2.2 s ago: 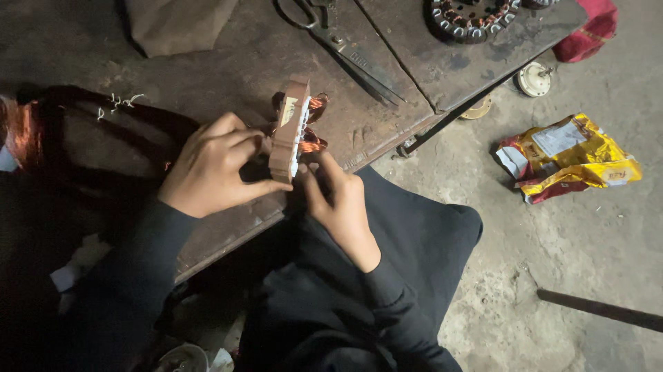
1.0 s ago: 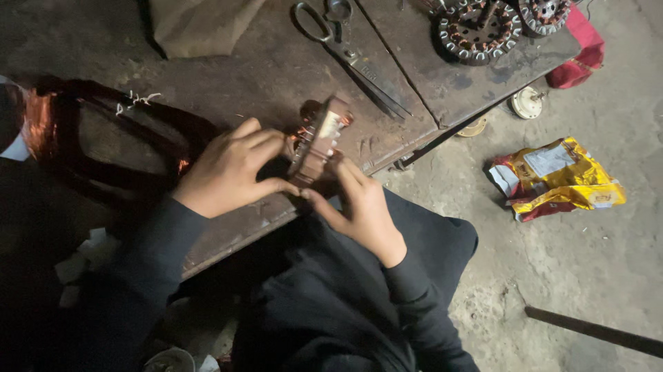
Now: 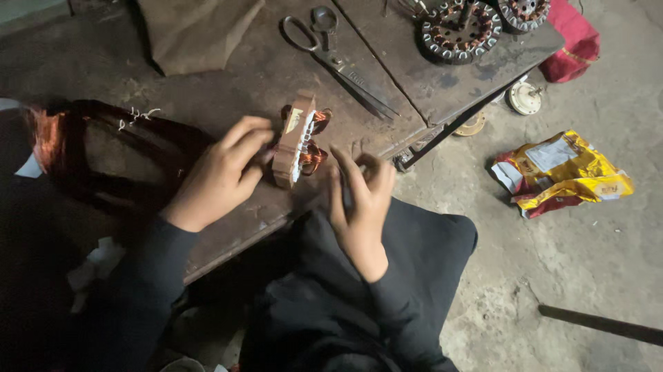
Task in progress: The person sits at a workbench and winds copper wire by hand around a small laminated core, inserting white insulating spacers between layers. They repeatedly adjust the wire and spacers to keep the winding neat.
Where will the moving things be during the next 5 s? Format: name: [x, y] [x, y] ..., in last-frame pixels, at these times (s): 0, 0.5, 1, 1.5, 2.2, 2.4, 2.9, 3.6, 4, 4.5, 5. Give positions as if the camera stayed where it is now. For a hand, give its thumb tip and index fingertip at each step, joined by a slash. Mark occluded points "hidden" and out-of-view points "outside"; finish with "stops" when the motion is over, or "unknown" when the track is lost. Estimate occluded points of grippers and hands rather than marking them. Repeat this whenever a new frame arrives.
brown laminated stator core: [295, 139] [293, 140] [294, 140] [295, 138] [293, 139] [292, 137] [281, 136] [278, 141] stops
left hand: [257, 165]/[268, 137] [273, 156]/[270, 145] [266, 159]/[263, 152] [276, 156]/[267, 148] [257, 157]/[268, 139] [247, 154]/[255, 144] [242, 164]/[242, 158] [251, 165]/[253, 146] [244, 165]/[248, 138] [259, 163]/[268, 140] [251, 172]/[256, 153]
right hand: [334, 173]/[336, 153] [309, 162]/[320, 154] [306, 156]/[316, 147] [310, 165]/[324, 157] [301, 174]/[313, 162] [297, 173]/[306, 160] [291, 177]/[301, 164] [285, 180]/[299, 171] [284, 180]/[299, 169] [284, 178]/[299, 173] [280, 182]/[290, 171]

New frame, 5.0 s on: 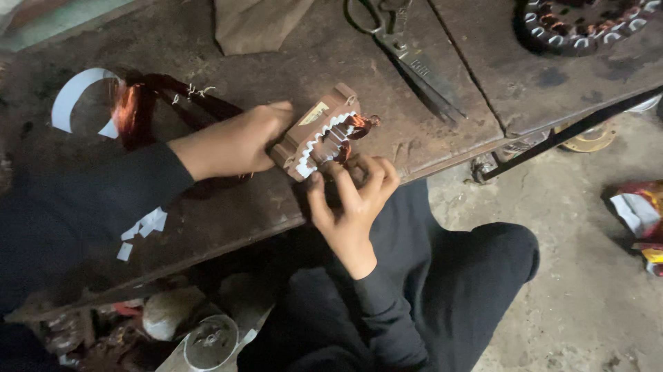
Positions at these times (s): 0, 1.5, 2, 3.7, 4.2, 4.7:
brown laminated stator core: [317, 132] [323, 130] [322, 130] [322, 130] [322, 130] [328, 123]
small white insulating spacer: hidden hidden [145, 215] hidden [339, 207] hidden
left hand: [290, 160]/[299, 142] [300, 177]/[286, 149] [168, 222]/[140, 200] unknown
right hand: [317, 177]/[328, 166] [330, 185]/[335, 168] [387, 200]/[405, 178] [311, 265]/[312, 250] [351, 212]/[356, 207] [343, 174]/[346, 156]

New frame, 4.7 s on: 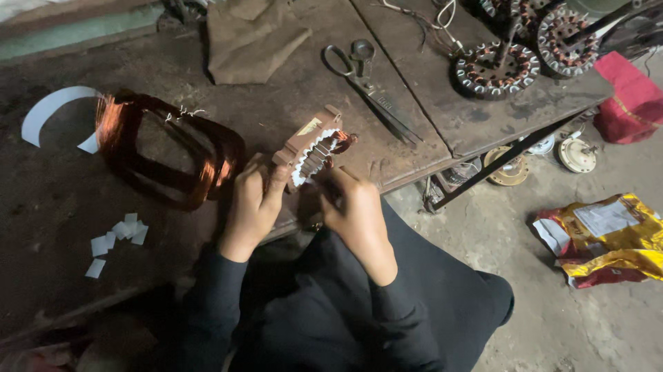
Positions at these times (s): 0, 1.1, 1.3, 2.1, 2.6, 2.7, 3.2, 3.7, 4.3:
left hand: [288, 166]/[283, 173] [291, 170]/[295, 177] [289, 172]/[295, 177] [260, 152]/[268, 142] [287, 150]/[302, 135] [294, 150]/[303, 140] [292, 158]/[297, 145] [304, 161]/[306, 146] [305, 145]/[309, 144]
right hand: [322, 193]/[325, 177] [315, 190]/[322, 182] [319, 204]/[318, 182] [334, 214]/[316, 173] [328, 186]/[325, 168] [327, 186]/[328, 168] [332, 186]/[339, 164] [326, 190]/[332, 168] [351, 190]/[338, 178]

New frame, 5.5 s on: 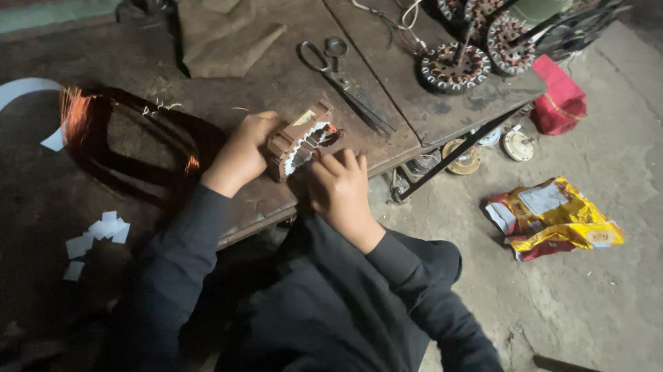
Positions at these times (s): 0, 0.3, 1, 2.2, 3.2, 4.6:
left hand: [282, 147]/[286, 136] [282, 133]/[289, 125] [280, 129]/[294, 125] [264, 150]/[257, 148] [316, 131]/[307, 103] [284, 169]/[273, 131]
right hand: [312, 189]/[311, 170] [313, 180]/[319, 163] [304, 177]/[343, 116] [332, 177]/[335, 151] [307, 182]/[311, 164] [316, 145]/[292, 116]

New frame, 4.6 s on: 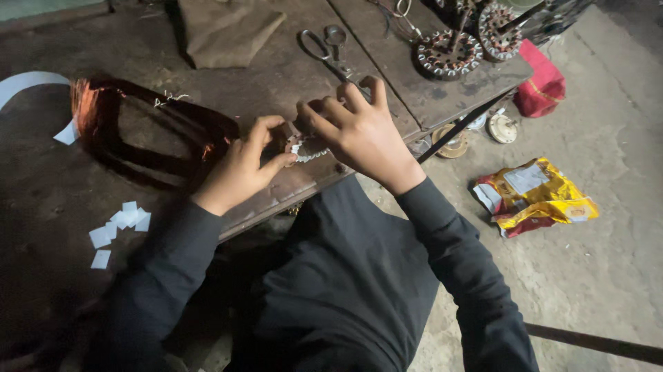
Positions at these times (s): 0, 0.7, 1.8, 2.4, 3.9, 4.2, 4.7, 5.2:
smaller copper wire coil: [145, 134] [145, 134] [157, 124] [145, 95] [299, 224] [317, 231] [321, 206] [341, 205]
left hand: [293, 157]/[281, 120] [293, 195]/[275, 188] [142, 118]/[144, 104] [66, 49]/[63, 34] [219, 238]/[223, 258] [270, 234]/[270, 236] [270, 184]/[269, 175] [305, 164]/[273, 176]
right hand: [325, 132]/[303, 105] [325, 136]/[303, 102] [181, 181]/[148, 121] [203, 149]/[201, 126] [378, 203]/[378, 211] [390, 200]/[393, 213] [392, 198]/[394, 213] [377, 215]/[365, 216]

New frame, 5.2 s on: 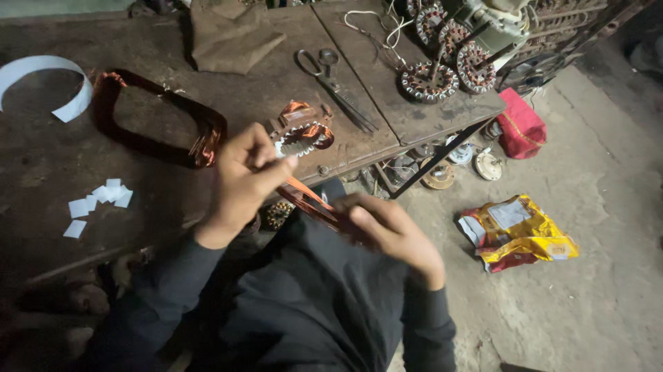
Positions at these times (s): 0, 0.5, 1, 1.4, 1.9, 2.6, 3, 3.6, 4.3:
smaller copper wire coil: [319, 205] [293, 189] [312, 217] [323, 231] [314, 215] [294, 198] [296, 197] [296, 199] [305, 200]
left hand: [286, 158]/[255, 165] [252, 146]/[209, 148] [286, 163]/[250, 164] [313, 160]/[279, 170] [308, 137]/[284, 147] [289, 120]/[304, 113] [284, 124]/[298, 115] [284, 131]/[298, 121] [290, 135]/[298, 124]
right hand: [350, 213]/[340, 216] [351, 220]/[346, 224] [365, 183]/[351, 161] [303, 189]/[302, 167] [305, 185]/[299, 186] [310, 169]/[314, 158] [309, 168]/[318, 157] [310, 171]/[316, 160] [314, 177]/[317, 169]

